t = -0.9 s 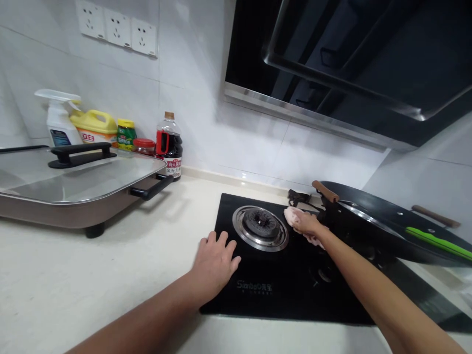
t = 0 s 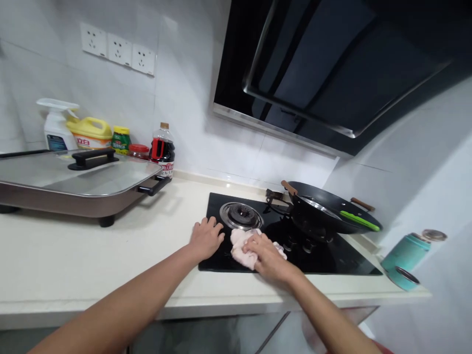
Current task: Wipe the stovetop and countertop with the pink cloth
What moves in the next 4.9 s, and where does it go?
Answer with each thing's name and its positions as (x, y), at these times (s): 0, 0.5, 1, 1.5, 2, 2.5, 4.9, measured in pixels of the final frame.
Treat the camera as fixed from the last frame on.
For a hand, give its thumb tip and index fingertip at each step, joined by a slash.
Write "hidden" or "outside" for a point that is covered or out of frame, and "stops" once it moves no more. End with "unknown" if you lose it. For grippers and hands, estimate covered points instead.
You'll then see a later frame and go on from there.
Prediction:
pink cloth: (249, 248) (270, 296) (295, 289) (256, 260) (209, 256) (225, 291) (256, 294)
left hand: (222, 232)/(220, 229) (218, 241)/(218, 232) (187, 257)/(187, 253) (190, 261)/(188, 261) (186, 253)/(186, 239) (186, 248)/(183, 245) (256, 291)/(251, 269)
right hand: (258, 261)/(245, 254) (291, 324)/(274, 313) (308, 273)/(297, 253) (260, 251)/(260, 236) (201, 262)/(206, 242) (223, 295)/(229, 278) unknown

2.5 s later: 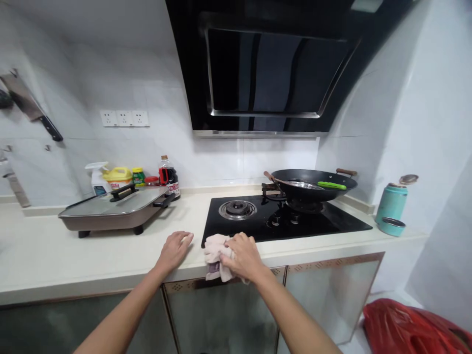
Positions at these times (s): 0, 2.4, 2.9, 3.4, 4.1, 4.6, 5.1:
pink cloth: (221, 258) (247, 258) (247, 260) (245, 260) (245, 260) (254, 212) (270, 209)
left hand: (191, 236)/(191, 237) (245, 255)/(242, 243) (247, 257)/(243, 245) (251, 264)/(244, 246) (257, 265)/(254, 251) (257, 207)/(260, 194) (279, 212)/(274, 206)

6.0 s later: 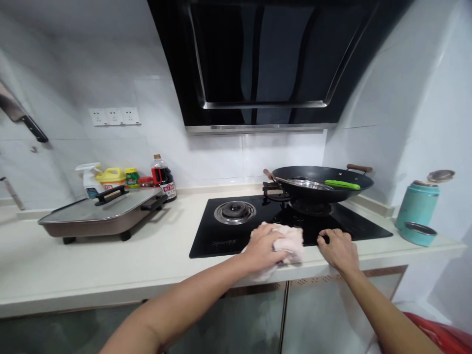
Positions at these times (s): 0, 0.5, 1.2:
pink cloth: (282, 246) (269, 254) (108, 285)
left hand: (289, 257)/(288, 242) (279, 269)/(278, 251) (106, 282)/(105, 273)

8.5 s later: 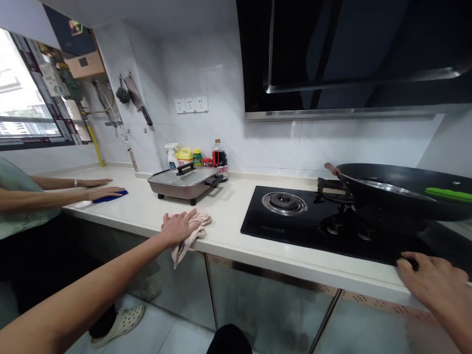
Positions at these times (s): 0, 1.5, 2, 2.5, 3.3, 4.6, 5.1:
pink cloth: (190, 233) (235, 253) (171, 238) (192, 241) (290, 252) (349, 276) (471, 311)
left hand: (200, 223)/(198, 213) (223, 252)/(233, 243) (163, 242)/(171, 229) (184, 245)/(191, 233) (308, 273)/(311, 260) (225, 223)/(225, 225) unknown

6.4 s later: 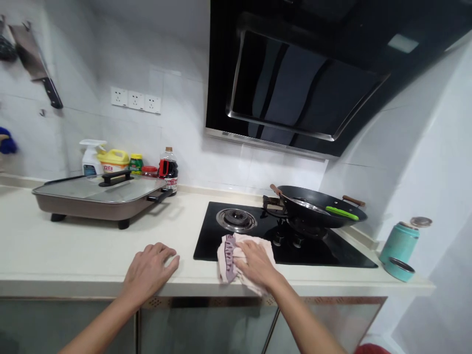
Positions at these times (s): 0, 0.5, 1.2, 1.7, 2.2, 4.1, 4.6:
pink cloth: (242, 260) (237, 256) (232, 252) (201, 226) (197, 236) hidden hidden

